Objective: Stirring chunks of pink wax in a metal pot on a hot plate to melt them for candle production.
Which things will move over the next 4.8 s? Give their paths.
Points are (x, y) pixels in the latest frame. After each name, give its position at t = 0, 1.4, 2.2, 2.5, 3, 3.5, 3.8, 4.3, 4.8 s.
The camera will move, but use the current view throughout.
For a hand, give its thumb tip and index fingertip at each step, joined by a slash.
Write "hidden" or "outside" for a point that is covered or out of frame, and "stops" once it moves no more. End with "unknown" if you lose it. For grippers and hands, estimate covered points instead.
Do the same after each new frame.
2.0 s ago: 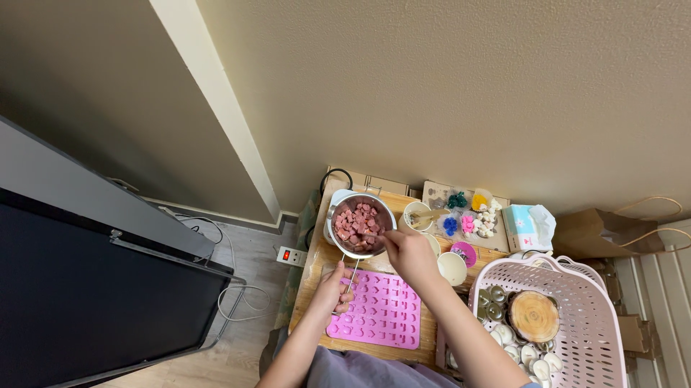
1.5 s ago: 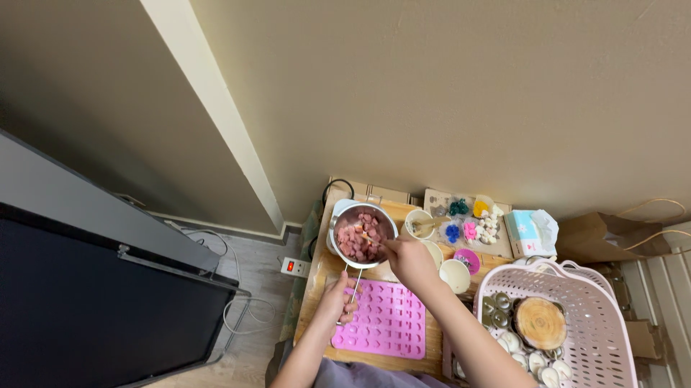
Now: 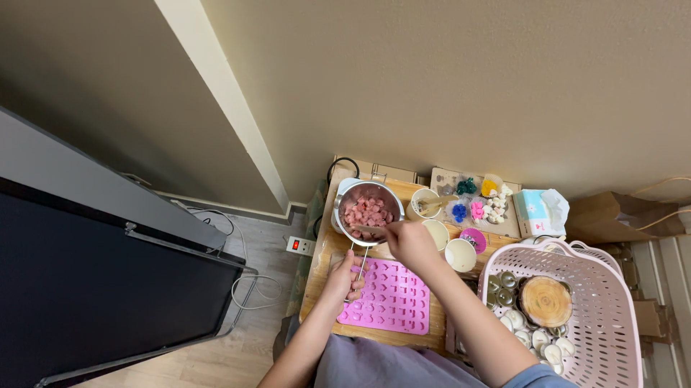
wooden stirring stick: (371, 230) (390, 209) (378, 233) (363, 235) (363, 228) (365, 218) (371, 212) (383, 205) (376, 223)
right hand: (384, 232)/(389, 236) (402, 217)/(405, 220) (391, 233)/(395, 236) (378, 236)/(379, 237) (376, 232)/(378, 235) (380, 222)/(386, 228) (387, 217)/(389, 220) (397, 210)/(400, 213) (395, 228)/(393, 224)

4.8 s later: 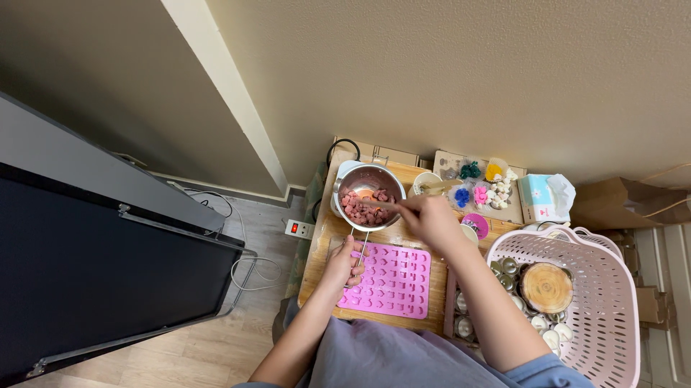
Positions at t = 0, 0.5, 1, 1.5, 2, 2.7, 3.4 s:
wooden stirring stick: (380, 205) (383, 206) (383, 205) (377, 207) (385, 211) (382, 212) (396, 197)
right hand: (399, 210)/(397, 206) (398, 210)/(399, 208) (399, 208)/(402, 204) (392, 211)/(394, 204) (396, 211)/(399, 205) (394, 213)/(395, 205) (403, 199)/(402, 192)

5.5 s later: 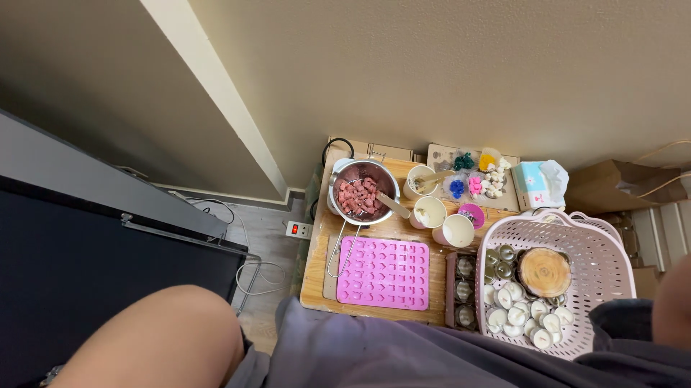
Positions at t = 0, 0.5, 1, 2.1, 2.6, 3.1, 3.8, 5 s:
wooden stirring stick: (393, 205) (393, 205) (393, 205) (388, 203) (376, 223) (382, 195) (378, 212) (357, 210)
metal pot with wire handle: (364, 192) (364, 192) (364, 192) (367, 205) stops
right hand: (597, 196)/(608, 169) (570, 242)/(583, 222) (629, 202)/(671, 155) (403, 209)/(406, 212) (390, 227)/(390, 227) (399, 205)/(398, 203) (394, 219)/(390, 219) (371, 225)/(373, 229)

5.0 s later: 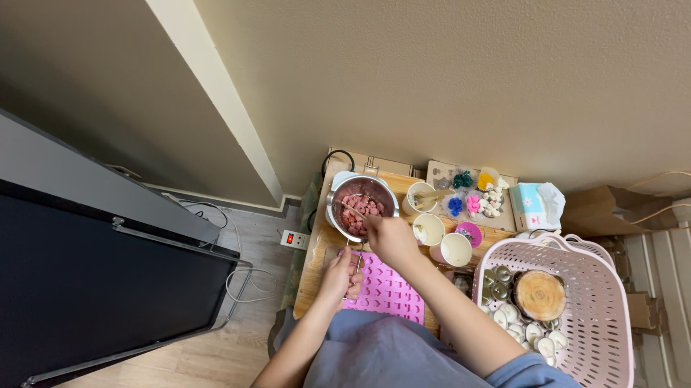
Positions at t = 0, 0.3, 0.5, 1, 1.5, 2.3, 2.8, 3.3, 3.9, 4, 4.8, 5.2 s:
wooden stirring stick: (355, 212) (351, 216) (353, 216) (361, 232) (375, 229) (390, 206) (381, 223) (384, 220) (375, 229) (382, 217) (385, 206) (387, 207)
right hand: (368, 229)/(370, 232) (365, 228)/(365, 230) (366, 225)/(367, 228) (374, 236)/(372, 236) (391, 231)/(387, 230) (405, 217)/(399, 213) (401, 227)/(400, 226) (406, 224)/(407, 224) (389, 232)/(388, 231) (400, 222)/(399, 222) (409, 209)/(408, 211) (411, 205)/(412, 206)

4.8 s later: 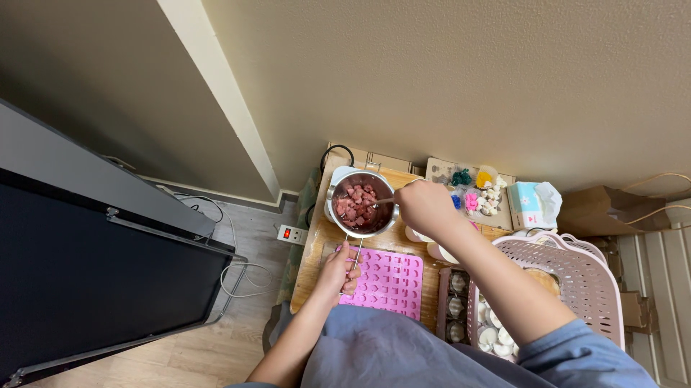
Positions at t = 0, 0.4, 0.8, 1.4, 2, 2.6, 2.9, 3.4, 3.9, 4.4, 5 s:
wooden stirring stick: (384, 200) (387, 201) (387, 208) (371, 186) (383, 207) (373, 220) (372, 214) stops
right hand: (408, 204)/(407, 206) (410, 200)/(411, 201) (410, 198)/(409, 201) (392, 196)/(394, 196) (400, 208)/(402, 209) (394, 218)/(395, 219) (393, 219)/(394, 220) (390, 226)/(391, 227) stops

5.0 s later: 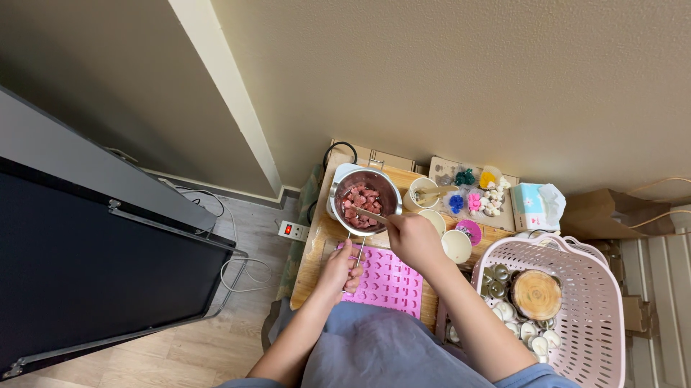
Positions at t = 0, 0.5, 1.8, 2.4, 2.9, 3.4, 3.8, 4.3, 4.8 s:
right hand: (387, 225)/(390, 228) (387, 230)/(389, 234) (390, 222)/(392, 225) (404, 225)/(405, 226) (391, 221)/(394, 223) (402, 225)/(404, 229) stops

